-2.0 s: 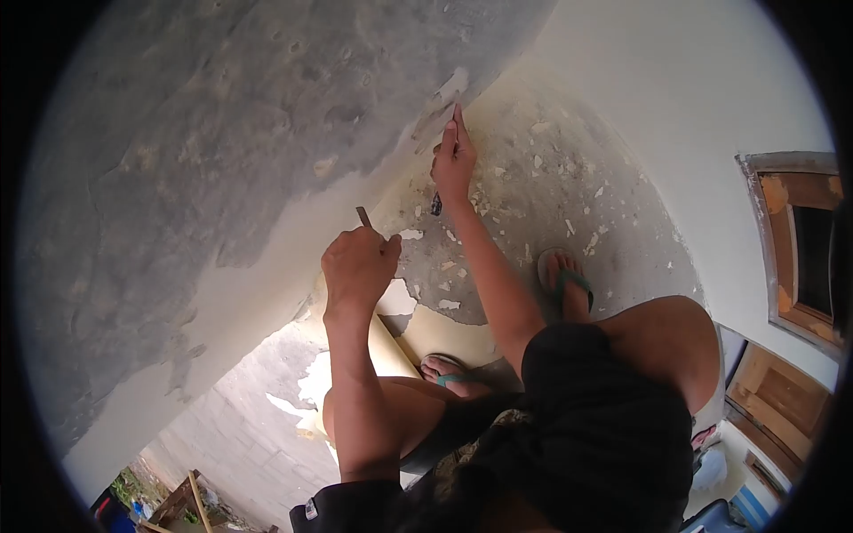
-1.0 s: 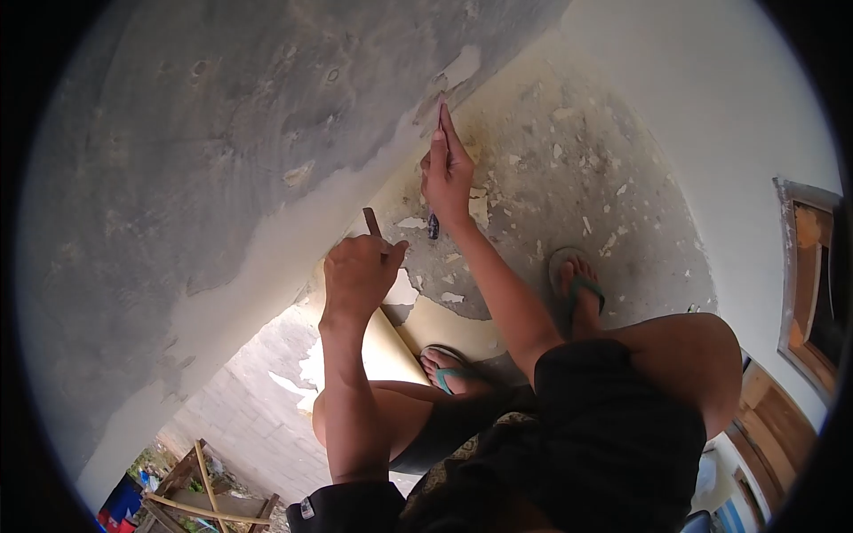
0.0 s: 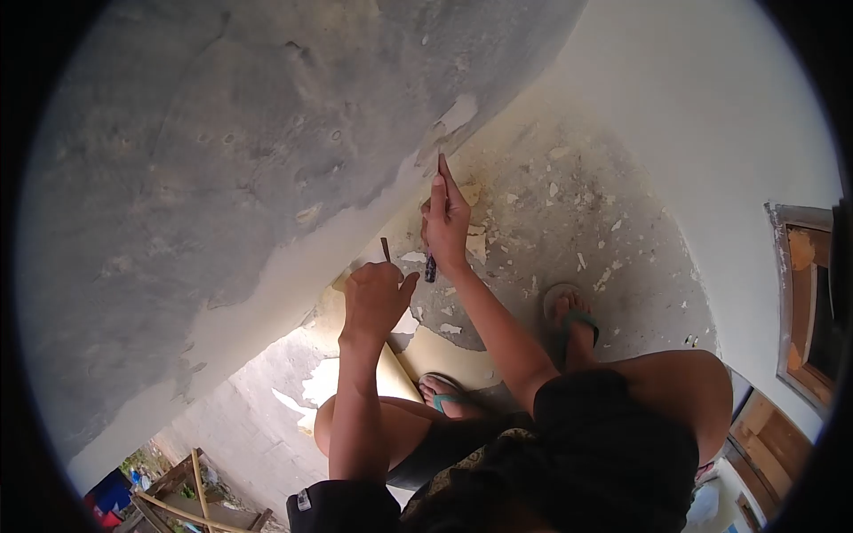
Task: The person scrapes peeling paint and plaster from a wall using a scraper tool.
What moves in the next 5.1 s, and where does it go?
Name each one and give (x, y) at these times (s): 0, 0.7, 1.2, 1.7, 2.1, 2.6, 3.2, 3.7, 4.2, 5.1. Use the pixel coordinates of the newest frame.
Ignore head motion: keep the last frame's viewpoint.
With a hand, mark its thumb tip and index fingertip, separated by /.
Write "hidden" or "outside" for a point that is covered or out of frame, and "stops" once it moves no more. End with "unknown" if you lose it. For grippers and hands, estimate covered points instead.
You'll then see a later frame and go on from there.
pink-bladed scraper with dark handle: (436, 216) (468, 173) (436, 190) (433, 190) (452, 176) (451, 200) (486, 151) (451, 195) stops
wide metal scraper with brown wooden grip: (388, 257) (375, 264) (412, 254) (402, 248) (418, 236) (441, 254) (464, 207) (433, 257) stops
left hand: (416, 271)/(404, 281) (399, 282)/(387, 296) (426, 250)/(427, 269) (421, 240)/(420, 265) (442, 228)/(435, 255) (448, 244)/(451, 264) (477, 200)/(475, 215) (441, 247)/(452, 245) (442, 244)/(449, 250) (453, 248)/(457, 263)
right hand: (437, 174)/(439, 150) (476, 141)/(474, 129) (442, 165)/(440, 149) (436, 161)/(440, 140) (457, 151)/(456, 131) (447, 172)/(448, 147) (494, 122)/(488, 110) (446, 177)/(452, 151) (442, 174)/(452, 146) (450, 171)/(451, 147)

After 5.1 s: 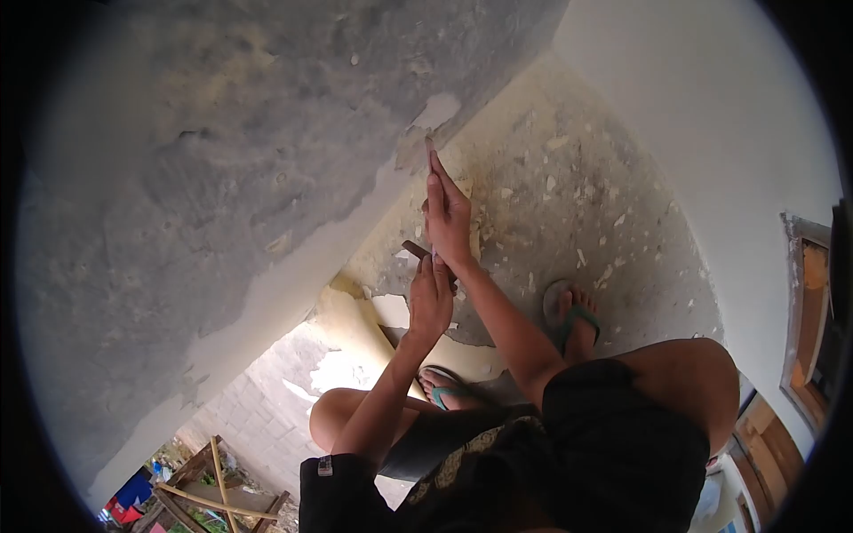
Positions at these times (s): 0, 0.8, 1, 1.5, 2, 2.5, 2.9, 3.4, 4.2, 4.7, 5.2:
pink-bladed scraper with dark handle: (435, 197) (426, 189) (426, 191) (433, 190) (440, 185) (431, 196) (439, 171) (431, 198) (425, 204) (423, 195) (425, 195)
wide metal scraper with brown wooden grip: (421, 257) (403, 248) (399, 248) (416, 245) (427, 249) (422, 253) (417, 237) (420, 261) (418, 259) (415, 250) (415, 246)
left hand: (439, 255)/(445, 267) (417, 244)/(425, 257) (413, 241)/(424, 254) (430, 236)/(438, 246) (441, 247)/(448, 252) (433, 254)/(444, 257) (430, 232)/(440, 242) (433, 261)/(442, 260) (426, 261)/(438, 262) (426, 258)/(438, 261) (426, 240)/(437, 245)
right hand: (432, 175)/(434, 147) (420, 170)/(433, 140) (421, 168)/(434, 139) (426, 167)/(440, 137) (440, 165)/(442, 135) (421, 188)/(426, 155) (432, 147)/(439, 115) (423, 186)/(426, 151) (416, 197)/(418, 160) (417, 197)/(421, 160) (418, 178)/(422, 145)

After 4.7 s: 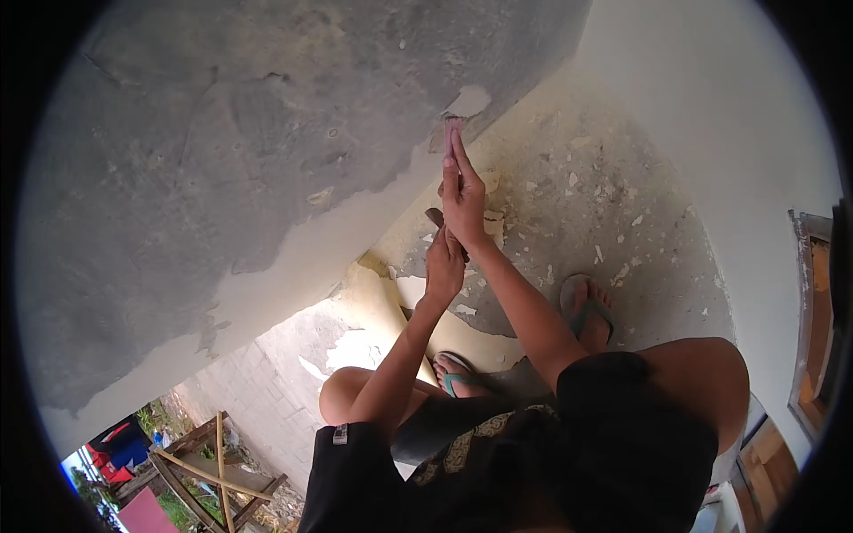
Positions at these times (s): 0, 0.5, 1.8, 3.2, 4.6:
pink-bladed scraper with dark handle: (452, 175) (454, 174) (451, 166) (460, 173) (437, 193)
wide metal scraper with brown wooden grip: (441, 228) (442, 224) (438, 214) (452, 223) (425, 251)
left hand: (450, 234)/(461, 242) (451, 217)/(462, 226) (450, 213)/(460, 221) (465, 220)/(475, 231) (432, 251)/(446, 262)
right hand: (446, 175)/(451, 143) (448, 158)/(453, 130) (446, 152)/(458, 121) (451, 158)/(455, 126) (433, 178)/(443, 145)

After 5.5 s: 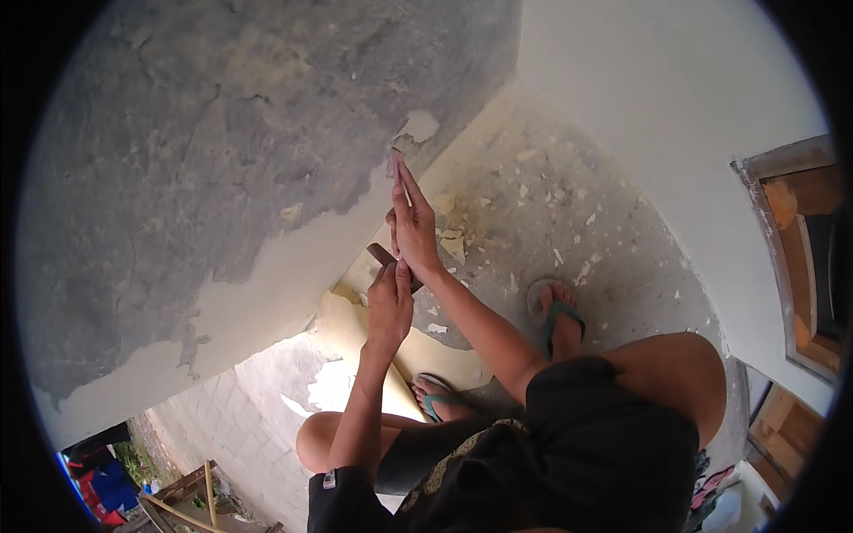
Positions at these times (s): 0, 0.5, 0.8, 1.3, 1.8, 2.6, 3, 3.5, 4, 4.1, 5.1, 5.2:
pink-bladed scraper with dark handle: (399, 207) (401, 200) (402, 201) (402, 201) (402, 200) (403, 198) (399, 199) (396, 201) (438, 213) (441, 209) (410, 207) (409, 209)
wide metal scraper with brown wooden grip: (388, 264) (390, 260) (392, 260) (393, 260) (393, 260) (392, 257) (385, 260) (377, 262) (378, 291) (385, 286) stops
left hand: (400, 263)/(407, 277) (409, 265)/(408, 274) (411, 265)/(409, 271) (412, 265)/(410, 273) (411, 266)/(410, 272) (409, 255)/(414, 267) (401, 257)/(407, 271) (397, 264)/(403, 276) (410, 307)/(400, 312) (419, 306)/(410, 310) (420, 301)/(408, 301) (420, 300)/(409, 301)
right hand: (396, 187)/(401, 160) (395, 180)/(401, 152) (396, 180)/(403, 150) (395, 179)/(402, 149) (396, 180)/(400, 151) (390, 182)/(398, 154) (387, 180)/(396, 151) (393, 176)/(399, 149) (460, 174)/(443, 185) (459, 169)/(442, 185) (407, 179)/(408, 165) (405, 180)/(406, 164)

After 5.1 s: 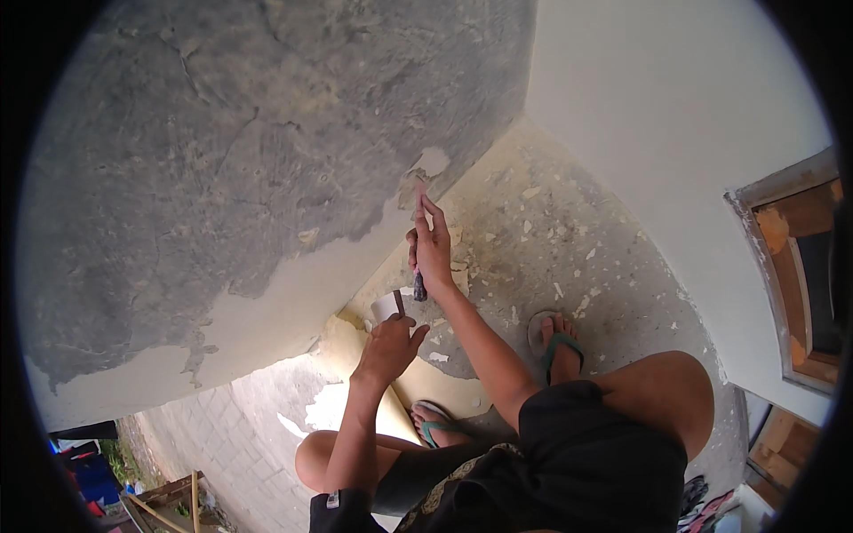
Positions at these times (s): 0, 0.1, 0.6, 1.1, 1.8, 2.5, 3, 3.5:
pink-bladed scraper with dark handle: (420, 239) (419, 240) (416, 233) (465, 165) (416, 232) (425, 212) (428, 254) (742, 394)
wide metal scraper with brown wooden grip: (392, 308) (394, 308) (393, 309) (388, 313) (386, 304) (393, 292) (418, 326) (384, 470)
left hand: (425, 328)/(413, 328) (425, 328)/(415, 328) (426, 330)/(412, 329) (420, 333)/(409, 336) (419, 320)/(407, 331) (421, 310)/(414, 317) (443, 336)/(439, 334) (432, 503)/(427, 487)
right hand: (419, 212)/(420, 198) (416, 213)/(418, 197) (410, 213)/(415, 194) (469, 152)/(473, 134) (410, 206)/(413, 183) (421, 192)/(426, 167) (428, 223)/(408, 225) (716, 385)/(720, 420)

